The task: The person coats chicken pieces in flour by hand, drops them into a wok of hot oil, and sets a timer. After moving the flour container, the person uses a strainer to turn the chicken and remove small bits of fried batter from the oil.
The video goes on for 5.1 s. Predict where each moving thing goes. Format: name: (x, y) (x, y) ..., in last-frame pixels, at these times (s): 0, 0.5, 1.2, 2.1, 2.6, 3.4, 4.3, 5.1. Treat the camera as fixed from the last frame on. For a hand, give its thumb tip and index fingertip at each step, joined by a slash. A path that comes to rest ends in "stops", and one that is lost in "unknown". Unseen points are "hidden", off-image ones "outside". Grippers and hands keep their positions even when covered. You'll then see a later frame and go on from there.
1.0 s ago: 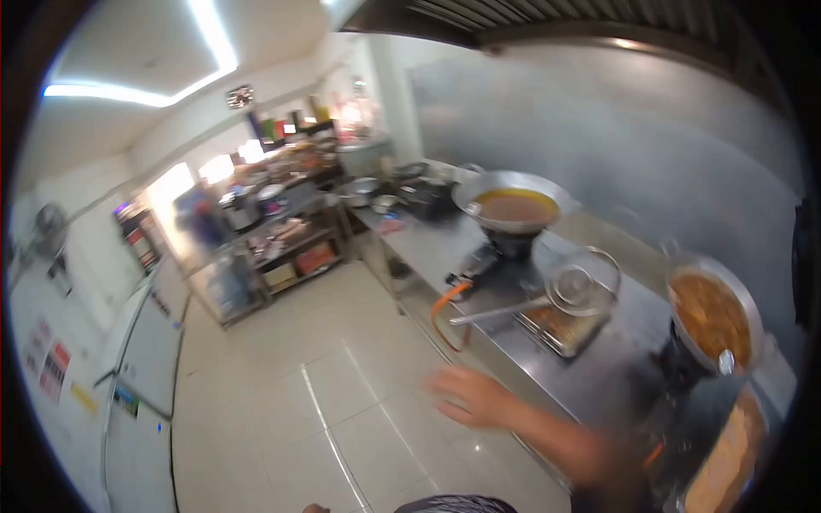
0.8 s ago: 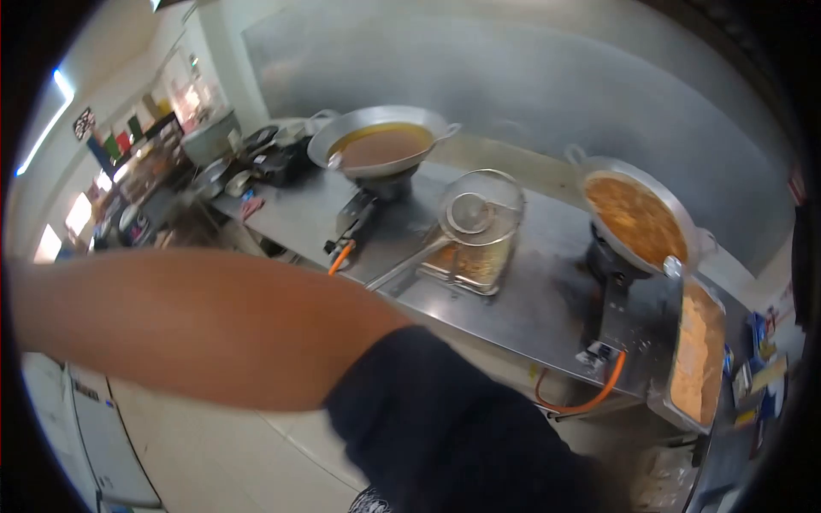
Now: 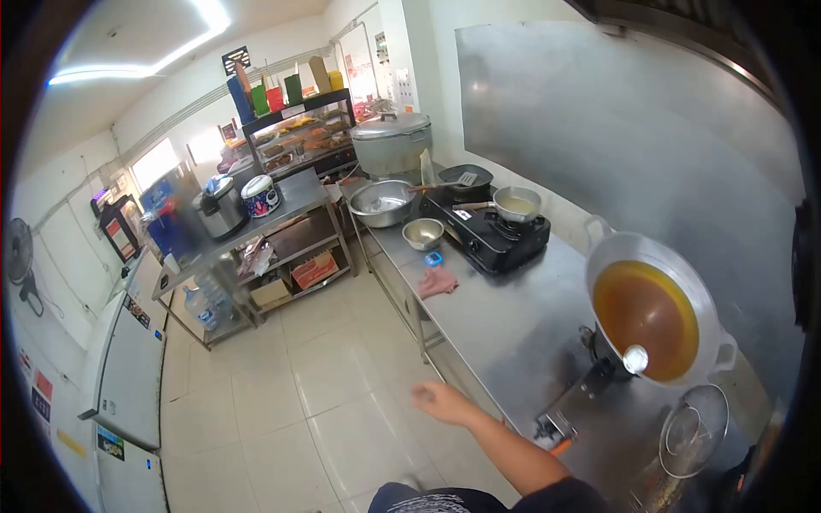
blue digital kitchen timer: (434, 259) (434, 259) (439, 261) (433, 305) (452, 424) outside outside outside

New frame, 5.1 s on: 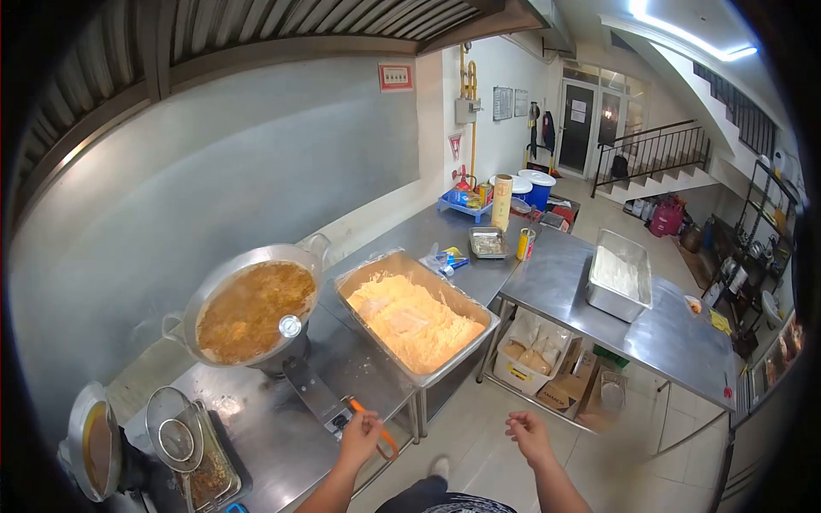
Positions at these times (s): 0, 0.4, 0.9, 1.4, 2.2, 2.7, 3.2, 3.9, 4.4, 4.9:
steel pan of orange breading flour: (414, 318) (415, 316) (416, 315) (504, 292) (689, 343) (678, 309) (670, 295) hidden hidden hidden
left hand: (379, 423)/(375, 417) (386, 353)/(377, 351) (392, 335)/(388, 339) (475, 322)/(469, 325) (669, 331)/(661, 330) (677, 310)/(668, 298) (619, 357)/(606, 353) outside unknown
right hand: (511, 421)/(510, 418) (499, 315)/(503, 308) (468, 292)/(477, 302) (573, 303)/(574, 315) (718, 369)/(713, 378) (710, 325)/(703, 334) (700, 311)/(704, 310) (565, 327)/(557, 319) unknown

